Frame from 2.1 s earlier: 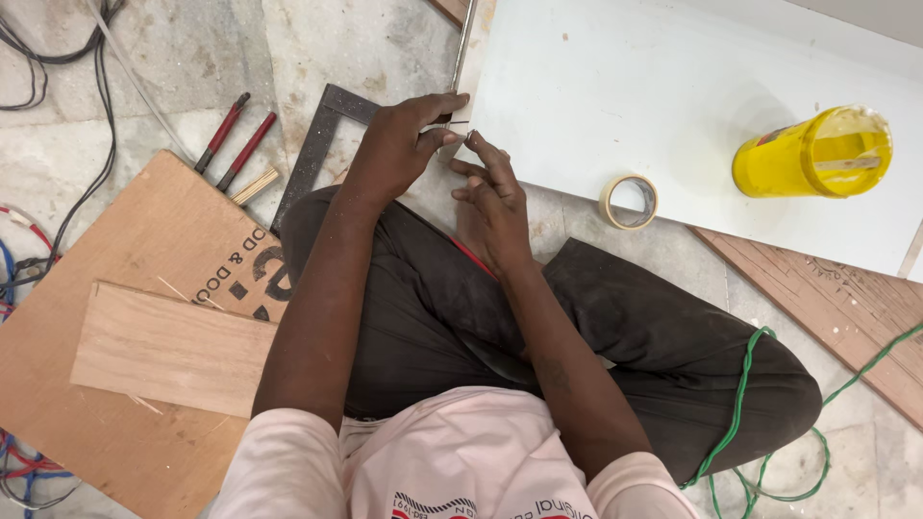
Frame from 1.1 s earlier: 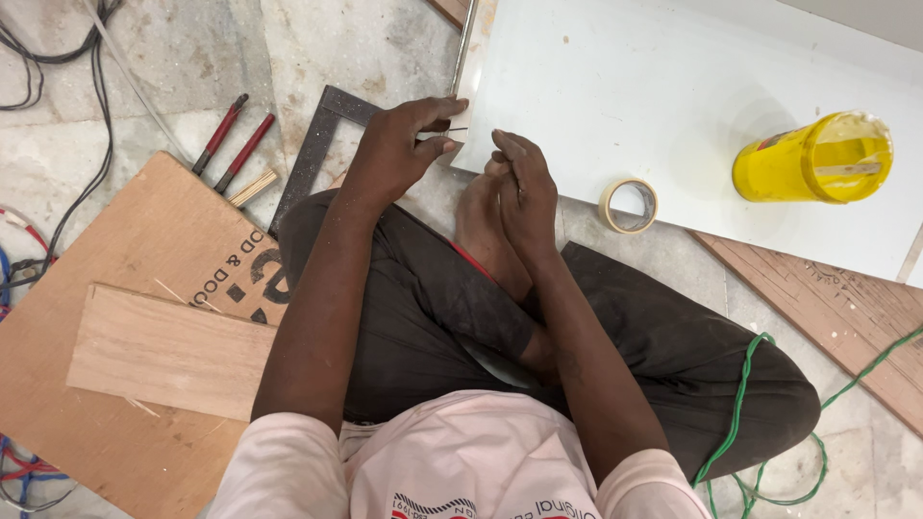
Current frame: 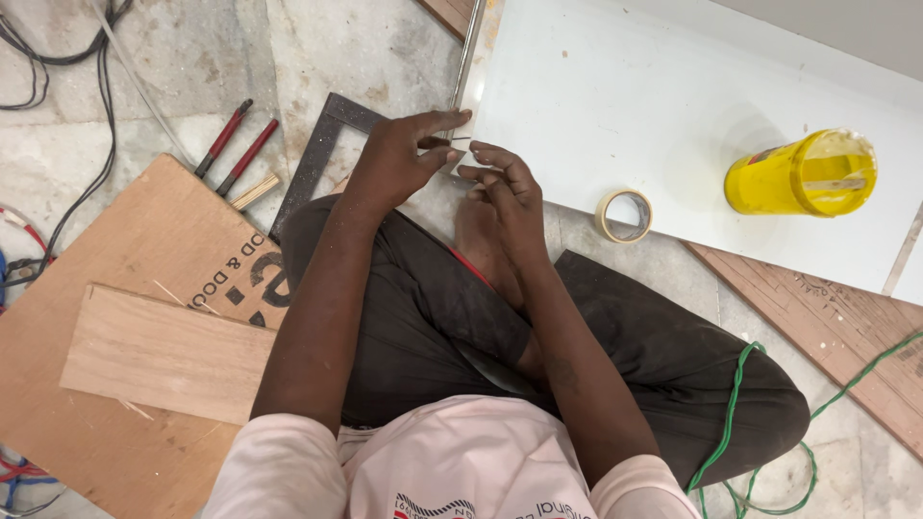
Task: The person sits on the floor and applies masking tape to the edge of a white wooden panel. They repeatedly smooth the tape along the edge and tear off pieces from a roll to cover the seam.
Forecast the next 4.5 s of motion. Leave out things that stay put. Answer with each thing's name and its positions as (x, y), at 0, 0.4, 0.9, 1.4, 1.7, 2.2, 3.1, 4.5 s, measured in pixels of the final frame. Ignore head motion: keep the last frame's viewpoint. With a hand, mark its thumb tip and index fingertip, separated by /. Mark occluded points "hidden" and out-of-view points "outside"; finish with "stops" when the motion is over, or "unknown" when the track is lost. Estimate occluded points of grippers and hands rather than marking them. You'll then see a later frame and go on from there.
left hand: (457, 156)/(467, 113) (458, 129)/(437, 76) (493, 114)/(465, 54) (493, 118)/(463, 54) (491, 119)/(464, 56) (491, 123)/(465, 60) (496, 119)/(476, 56) (506, 110)/(479, 36)
right hand: (491, 179)/(476, 154) (538, 147)/(545, 130) (495, 49)/(563, 19) outside (495, 45)/(555, 19) outside outside outside

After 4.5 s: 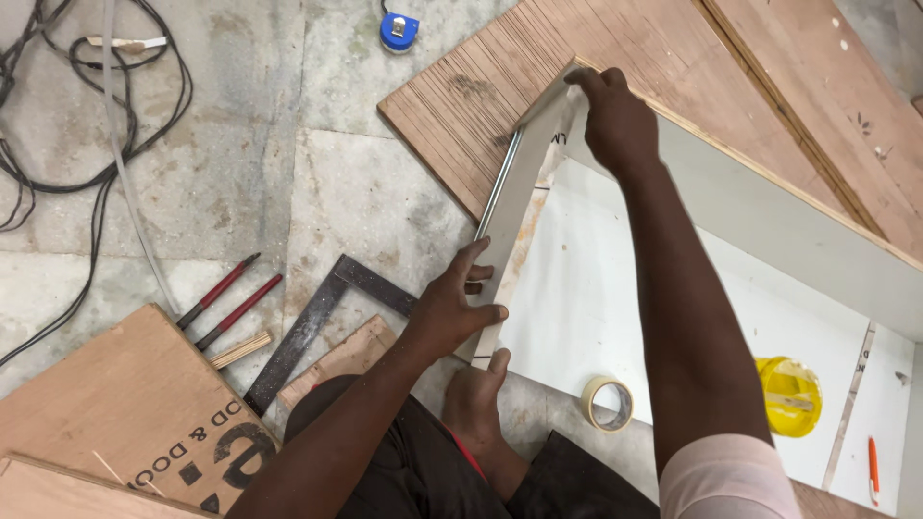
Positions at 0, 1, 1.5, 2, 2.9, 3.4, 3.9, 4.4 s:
yellow plastic glue jar: (786, 395) (786, 395) (786, 395) (786, 395) (786, 395) (784, 389) (771, 382) (748, 359)
left hand: (506, 317)/(482, 238) (506, 311)/(476, 232) (508, 313)/(482, 242) (462, 332)/(474, 317) (682, 447)/(674, 408) (748, 386)/(737, 346) (754, 386)/(737, 346) (701, 413)/(737, 388)
right hand: (602, 108)/(574, 81) (580, 150)/(548, 156) (578, 245)/(560, 225) (507, 397)/(514, 353) (769, 452)/(814, 424) (761, 453)/(792, 425) (738, 460)/(748, 431) (756, 463)/(775, 432)

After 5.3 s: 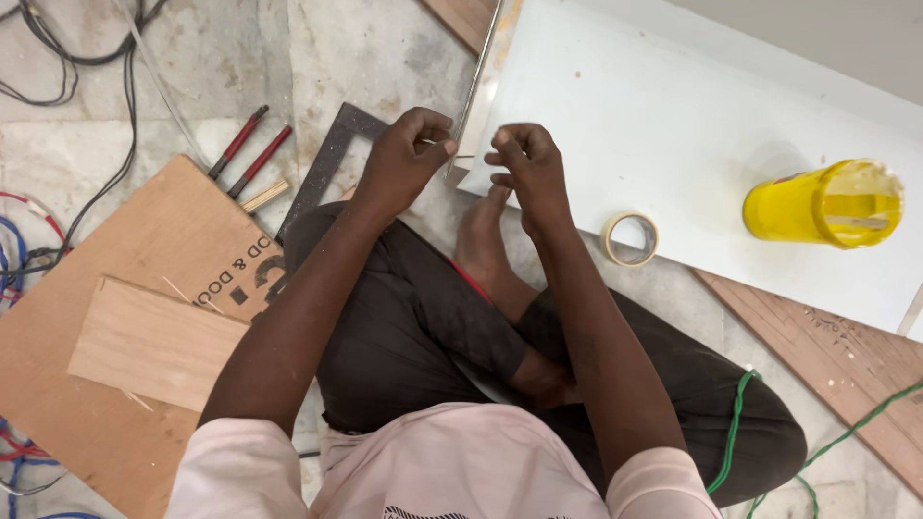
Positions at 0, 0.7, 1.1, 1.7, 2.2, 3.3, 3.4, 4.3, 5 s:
left hand: (455, 143)/(446, 123) (460, 152)/(452, 138) (463, 162)/(453, 117) (464, 166)/(450, 108) (469, 170)/(451, 109) (496, 100)/(473, 45) (497, 98)/(473, 41) stops
right hand: (500, 131)/(502, 134) (468, 132)/(479, 130) (457, 136)/(510, 101) (489, 33)/(540, 29) outside outside outside outside (509, 36)/(528, 39)

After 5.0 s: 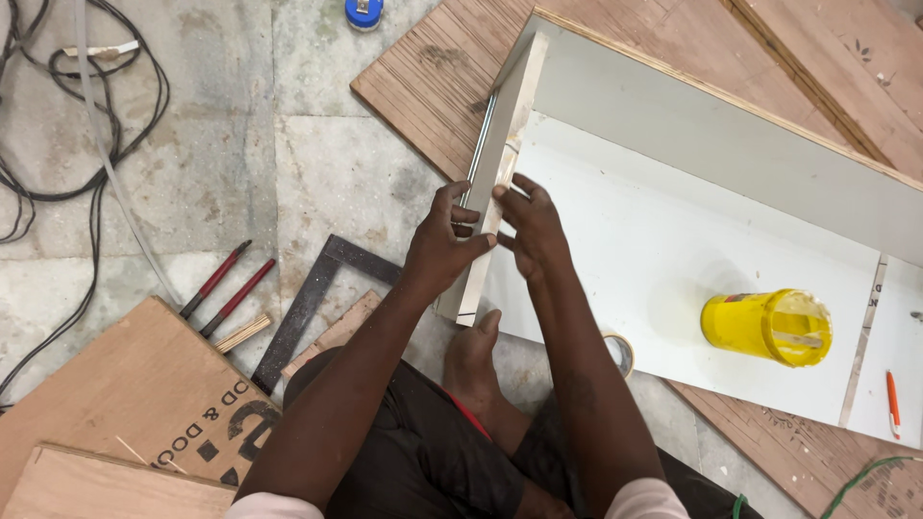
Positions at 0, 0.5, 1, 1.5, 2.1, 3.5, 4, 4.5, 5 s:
thin translucent tape strip: (505, 173) (505, 173) (512, 188) (674, 395) hidden hidden hidden hidden hidden
left hand: (494, 240)/(463, 184) (497, 241)/(467, 185) (503, 238)/(474, 183) (522, 258)/(514, 196) (583, 410)/(621, 380) outside/(661, 441) (598, 490)/(665, 448) (312, 315)/(210, 280) (480, 262)/(475, 232)
right hand: (499, 187)/(510, 180) (503, 226)/(509, 228) (513, 195)/(516, 215) (829, 460)/(798, 468) (577, 477)/(578, 451) outside/(671, 453) outside/(674, 478) (590, 337)/(608, 301) (476, 332)/(483, 272)

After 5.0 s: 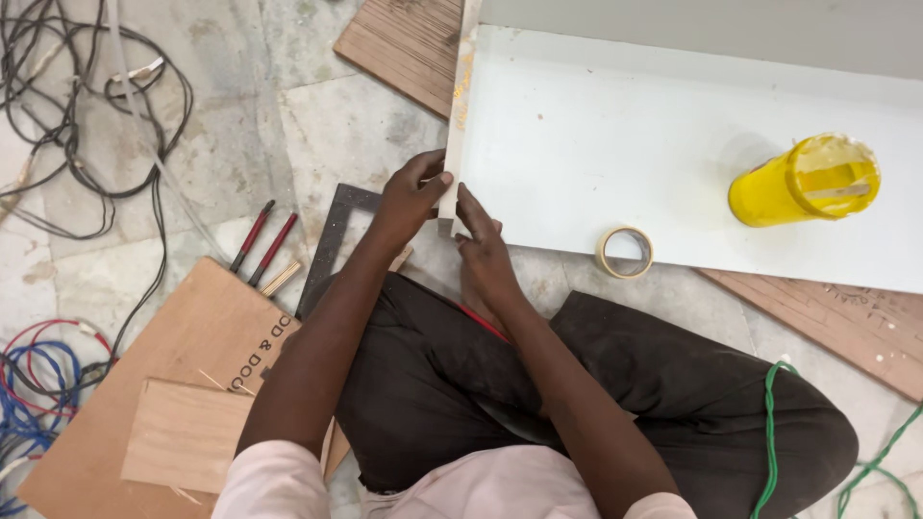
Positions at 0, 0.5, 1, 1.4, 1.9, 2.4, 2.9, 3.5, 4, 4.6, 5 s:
left hand: (449, 176)/(446, 152) (435, 174)/(427, 140) (391, 152)/(391, 190) (433, 192)/(425, 183) (424, 185)/(423, 178) (427, 184)/(422, 179) (406, 191)/(407, 192) (394, 188)/(393, 193) (285, 164)/(311, 110) (194, 126)/(204, 53) (99, 275)/(137, 148)
right hand: (465, 247)/(462, 189) (466, 245)/(449, 187) (502, 224)/(499, 257) (455, 230)/(471, 190) (572, 228)/(603, 178) (751, 255)/(804, 212) (703, 261)/(714, 265) (507, 202)/(501, 208) (324, 218)/(331, 194) (258, 257)/(277, 178) (266, 268)/(298, 192)

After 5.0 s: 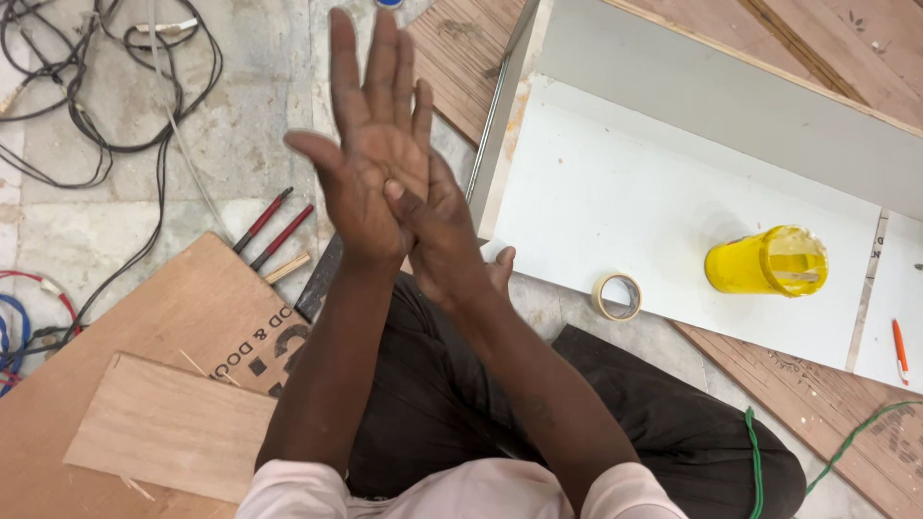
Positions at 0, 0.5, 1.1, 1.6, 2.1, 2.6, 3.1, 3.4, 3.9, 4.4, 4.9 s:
left hand: (282, 139)/(342, 43) (429, 184)/(436, 90) (505, 115)/(496, 73) (504, 113)/(490, 68) (497, 96)/(471, 76) (495, 103)/(483, 84) (491, 105)/(482, 126) (512, 131)/(489, 107) stops
right hand: (392, 184)/(401, 137) (461, 59)/(477, 39) (524, 91)/(528, 57) (527, 96)/(517, 70) (724, 292)/(798, 268) (699, 300)/(724, 290) (583, 124)/(575, 162) (502, 78)/(525, 89) (517, 52)/(519, 77) (526, 25)/(526, 42) (555, 48)/(548, 33)

